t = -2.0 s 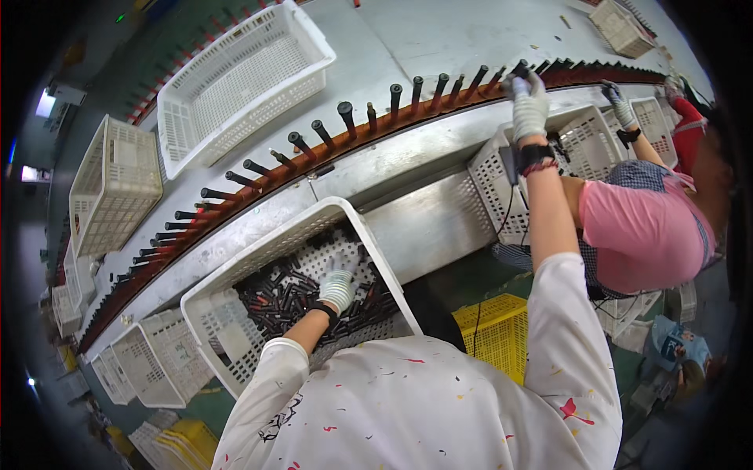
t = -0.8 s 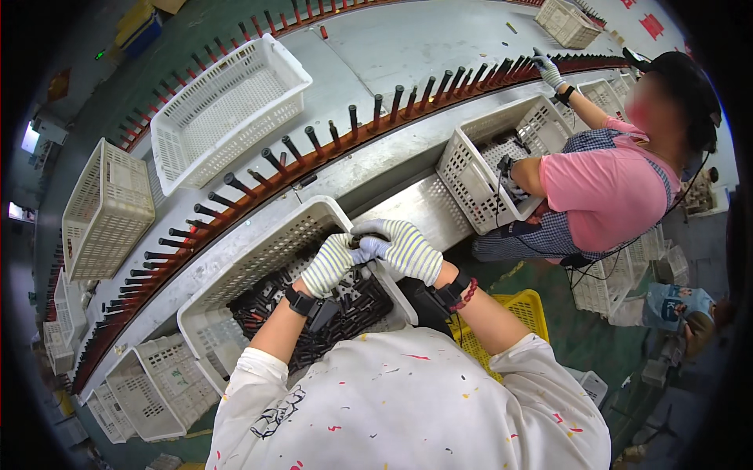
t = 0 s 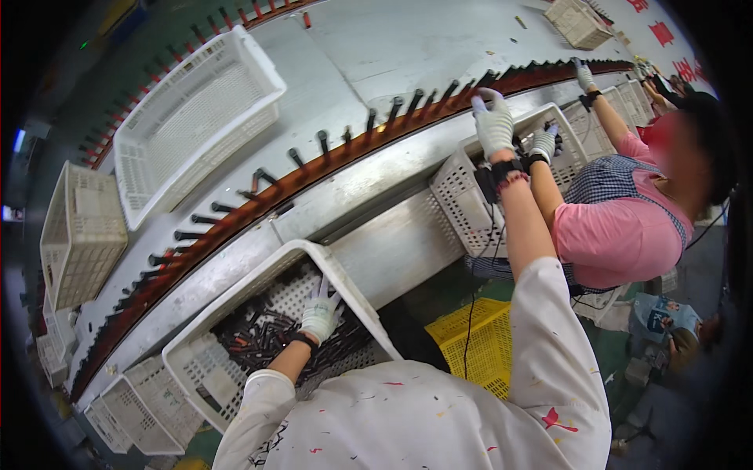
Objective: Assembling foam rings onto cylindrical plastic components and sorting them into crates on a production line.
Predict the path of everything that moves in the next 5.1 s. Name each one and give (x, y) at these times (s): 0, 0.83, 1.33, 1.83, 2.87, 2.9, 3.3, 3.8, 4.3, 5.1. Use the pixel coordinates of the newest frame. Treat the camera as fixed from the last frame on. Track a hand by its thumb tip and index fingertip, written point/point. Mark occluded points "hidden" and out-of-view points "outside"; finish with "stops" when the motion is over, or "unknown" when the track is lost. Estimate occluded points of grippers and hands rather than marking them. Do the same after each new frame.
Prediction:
black plastic tube: (482, 94) (403, 102) hidden hidden hidden hidden hidden hidden hidden hidden
black plastic tube: hidden hidden (304, 302) (402, 219) (419, 93) (416, 94) hidden hidden hidden hidden
black plastic tube: hidden hidden hidden hidden hidden hidden hidden (308, 295) (371, 217) (385, 98)
left hand: (339, 309)/(339, 289) (343, 331)/(343, 320) (315, 314)/(324, 300) (334, 307)/(338, 300) (342, 331)/(344, 328) (339, 331)/(341, 327) (323, 315)/(327, 311) (300, 272)/(311, 267) (329, 285)/(338, 281) (320, 320)/(313, 311)
right hand: (474, 96)/(477, 85) (390, 117)/(400, 98) (320, 308)/(314, 294) (408, 211)/(406, 197) (419, 91)/(417, 86) (413, 92)/(412, 87) (362, 119)/(367, 114) (312, 302)/(295, 280) (369, 222)/(365, 204) (380, 106)/(387, 101)

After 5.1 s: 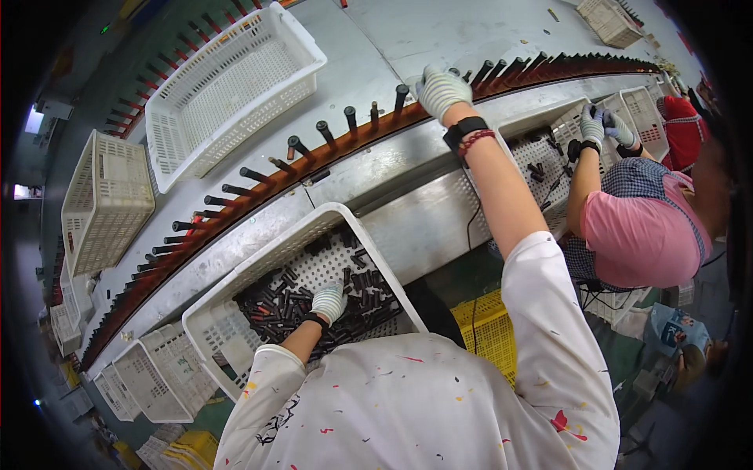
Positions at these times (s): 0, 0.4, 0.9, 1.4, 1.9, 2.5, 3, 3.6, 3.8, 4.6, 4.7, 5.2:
black plastic tube: hidden hidden hidden hidden hidden hidden hidden hidden hidden (326, 264) (318, 270) (358, 254)
left hand: (345, 294)/(339, 285) (349, 264)/(358, 259) (356, 263)/(360, 258) (363, 312)/(370, 293) (356, 301)/(354, 292) (322, 239)/(346, 215) (358, 278)/(348, 248) (370, 312)/(375, 299) (365, 326)/(367, 307) (337, 273)/(333, 275) (338, 277)/(337, 278) (356, 268)/(354, 256)
right hand: (421, 85)/(428, 81) (356, 247)/(350, 228) (461, 146)/(467, 130) (489, 83)/(488, 74) (441, 72)/(446, 71) (346, 252)/(339, 236) (507, 117)/(506, 104) (488, 66)/(490, 62) (457, 73)/(458, 72) (331, 271)/(330, 252) (328, 284)/(328, 261) (352, 268)/(348, 250)

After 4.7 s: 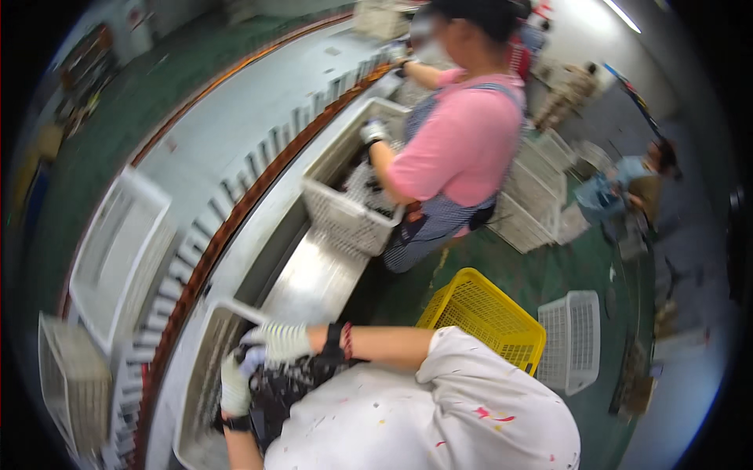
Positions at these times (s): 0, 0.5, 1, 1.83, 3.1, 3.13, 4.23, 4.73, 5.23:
black plastic tube: (240, 354) (265, 327) (281, 179) (233, 182) hidden hidden hidden hidden hidden
black plastic tube: hidden hidden hidden (271, 354) (171, 280) (173, 284) hidden hidden hidden
left hand: (258, 352)/(261, 355) (274, 341)/(268, 333) (260, 345)/(267, 337) (274, 351)/(280, 355) (178, 274)/(172, 268) (177, 279)/(171, 273) (301, 398)/(285, 383) (327, 397)/(321, 389) (295, 370)/(290, 372)
right hand: (249, 359)/(244, 343) (261, 338)/(252, 326) (275, 174)/(277, 168) (228, 188)/(226, 177) (283, 152)/(285, 149) (280, 151)/(282, 147) (284, 203)/(289, 207) (306, 132)/(311, 130) (275, 157)/(278, 151)

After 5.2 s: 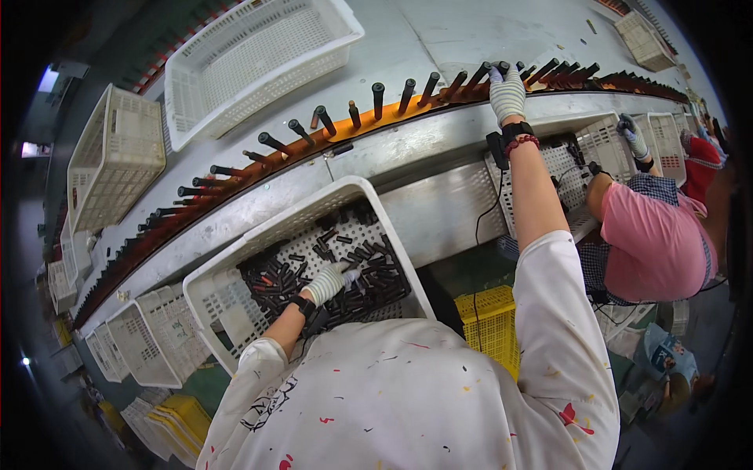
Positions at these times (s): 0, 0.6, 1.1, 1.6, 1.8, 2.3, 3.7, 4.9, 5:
black plastic tube: hidden (362, 225) (539, 112) (523, 119) (508, 118) (479, 59) hidden hidden hidden
black plastic tube: hidden hidden hidden hidden hidden hidden (350, 241) (323, 226) (341, 211)
left hand: (357, 273)/(349, 268) (345, 217)/(358, 231) (351, 231)/(370, 244) (336, 258)/(346, 264) (349, 263)/(355, 269) (350, 268)/(355, 274) (350, 212)/(369, 207) (302, 229)/(322, 219) (313, 216)/(338, 210)
right hand: (490, 70)/(495, 66) (363, 241)/(354, 215) (536, 106)/(537, 103) (528, 113)/(527, 111) (511, 110)/(511, 108) (474, 59)/(474, 50) (443, 95)/(441, 87) (317, 234)/(313, 214) (330, 217)/(326, 202)

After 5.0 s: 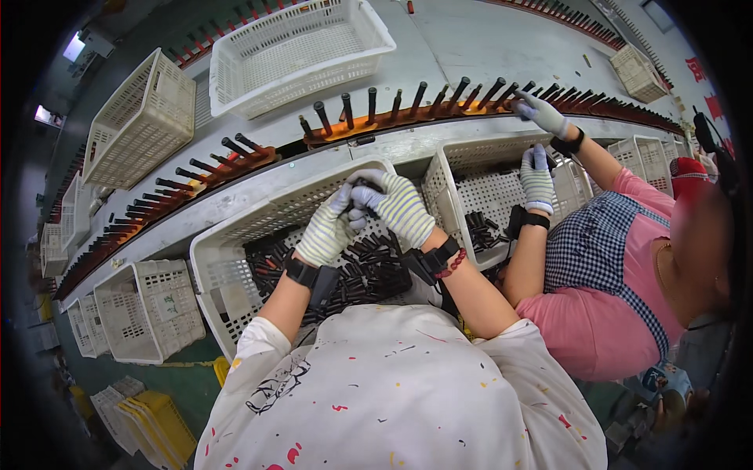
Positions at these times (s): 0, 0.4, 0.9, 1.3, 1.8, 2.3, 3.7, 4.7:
black plastic tube: (362, 188) (441, 95) (366, 102) hidden hidden hidden hidden hidden
black plastic tube: hidden hidden hidden hidden (432, 148) (427, 75) hidden hidden
left hand: (341, 189)/(358, 190) (356, 279)/(354, 253) (348, 299)/(351, 291) (352, 269)/(351, 265) (379, 211)/(384, 216) (368, 227)/(370, 233) (373, 283)/(382, 272) (402, 176)/(407, 173)
right hand: (358, 188)/(353, 180) (427, 96)/(433, 89) (368, 115)/(376, 100) (368, 201)/(363, 190) (439, 136)/(436, 131) (431, 80)/(426, 73) (493, 83)/(499, 77) (412, 174)/(404, 165)

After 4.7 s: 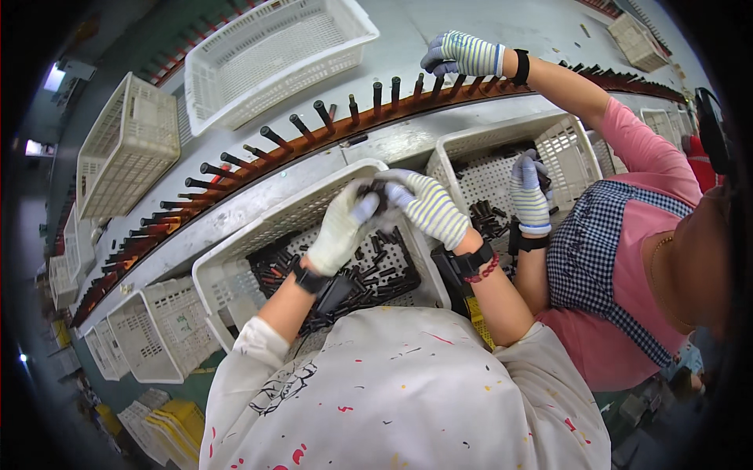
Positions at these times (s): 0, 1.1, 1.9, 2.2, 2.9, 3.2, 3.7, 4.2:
black plastic tube: (366, 192) (378, 92) hidden hidden hidden hidden hidden hidden
black plastic tube: (381, 190) (494, 96) hidden hidden hidden hidden hidden hidden
black plastic tube: hidden hidden hidden hidden (348, 204) (372, 144) (327, 114) hidden
black plastic tube: hidden hidden hidden hidden (332, 210) (328, 204) (317, 204) (354, 225)
left hand: (376, 197)/(385, 186) (383, 96)/(379, 84) (320, 194)/(315, 183) (346, 289)/(344, 265) (352, 212)/(348, 201) (347, 204)/(345, 195) (333, 207)/(332, 206) (368, 228)/(368, 214)
right hand: (389, 188)/(382, 177) (481, 90)/(490, 86) (408, 161)/(407, 141) (390, 192)/(384, 173) (351, 212)/(346, 197) (359, 153)/(359, 136) (322, 122)/(328, 110) (382, 166)/(376, 158)

